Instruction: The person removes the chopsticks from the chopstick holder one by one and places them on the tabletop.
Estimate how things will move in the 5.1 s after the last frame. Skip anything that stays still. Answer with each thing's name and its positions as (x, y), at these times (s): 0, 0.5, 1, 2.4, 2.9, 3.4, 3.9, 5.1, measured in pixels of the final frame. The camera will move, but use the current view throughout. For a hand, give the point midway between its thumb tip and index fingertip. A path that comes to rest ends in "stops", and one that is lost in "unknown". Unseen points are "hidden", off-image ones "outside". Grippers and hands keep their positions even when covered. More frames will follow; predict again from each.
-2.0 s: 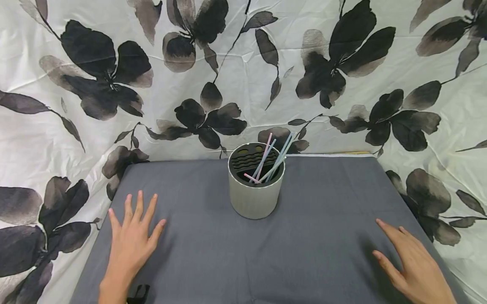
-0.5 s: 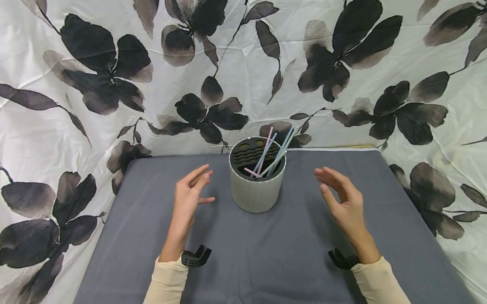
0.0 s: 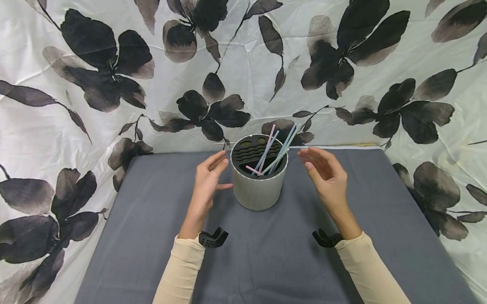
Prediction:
pale green straw-like chopstick: (283, 149) (283, 149) (284, 150) (290, 141) (298, 136) (310, 129) (323, 125) (304, 196)
right hand: (314, 157) (305, 146) (298, 142) (306, 126) (321, 116) (342, 101) (345, 97) (308, 168)

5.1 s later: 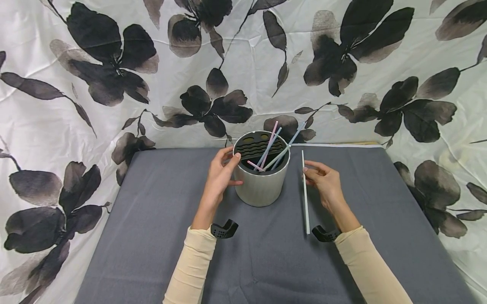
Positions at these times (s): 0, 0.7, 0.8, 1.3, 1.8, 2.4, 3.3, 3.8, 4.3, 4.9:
pale green straw-like chopstick: (305, 193) (305, 207) stops
light blue straw-like chopstick: (285, 149) (285, 149) (285, 149) (285, 149) (285, 149) (285, 149) (290, 146) (305, 139) (331, 133) (342, 148)
right hand: (310, 165) (306, 184) (306, 184) (307, 184) (305, 168) (305, 151) (294, 148) (312, 137) (343, 126) (357, 134)

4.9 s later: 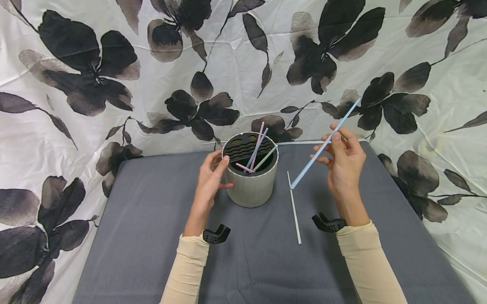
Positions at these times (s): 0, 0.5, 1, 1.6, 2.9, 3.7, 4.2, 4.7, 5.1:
light blue straw-like chopstick: (326, 144) (316, 166) (312, 187) (308, 202) (308, 207) (312, 210) stops
right hand: (339, 130) (324, 149) (315, 171) (312, 186) (310, 192) (301, 177) (291, 169) (271, 164) (266, 164)

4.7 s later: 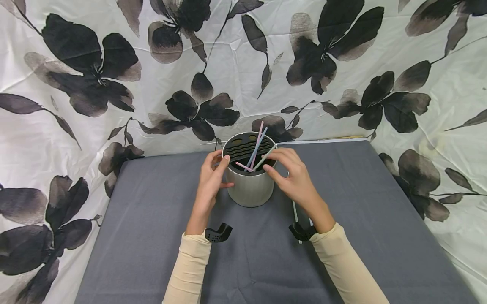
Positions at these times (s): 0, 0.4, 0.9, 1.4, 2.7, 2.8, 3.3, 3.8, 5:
pale green straw-like chopstick: (264, 158) (265, 157) (274, 148) (308, 138) (325, 176) (324, 179) (320, 193) (322, 203) (319, 206)
right hand: (270, 164) (265, 165) (276, 152) (315, 134) (333, 162) (331, 165) (326, 179) (324, 188) (322, 191)

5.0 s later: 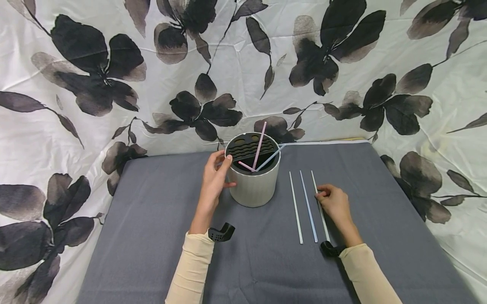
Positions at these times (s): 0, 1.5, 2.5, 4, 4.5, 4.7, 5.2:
light blue straw-like chopstick: (269, 158) (269, 158) (265, 158) (312, 145) (327, 148) (332, 150) (340, 164)
right hand: (324, 192) (285, 164) (268, 165) (327, 140) (342, 142) (348, 145) (351, 155)

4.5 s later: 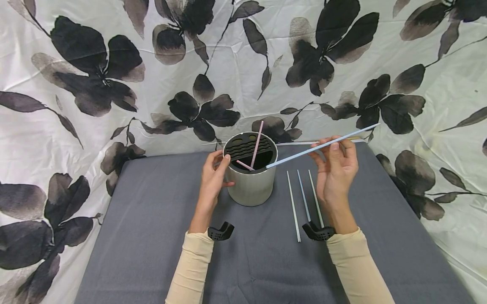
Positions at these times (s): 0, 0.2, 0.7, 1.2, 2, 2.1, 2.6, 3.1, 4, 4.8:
light blue straw-like chopstick: (323, 146) (329, 148) (336, 162) (333, 182) (333, 201) (332, 202) (331, 205) (331, 204) (335, 211) (335, 211)
right hand: (338, 141) (343, 143) (347, 154) (340, 168) (336, 186) (335, 188) (333, 190) (333, 191) (321, 178) (296, 162)

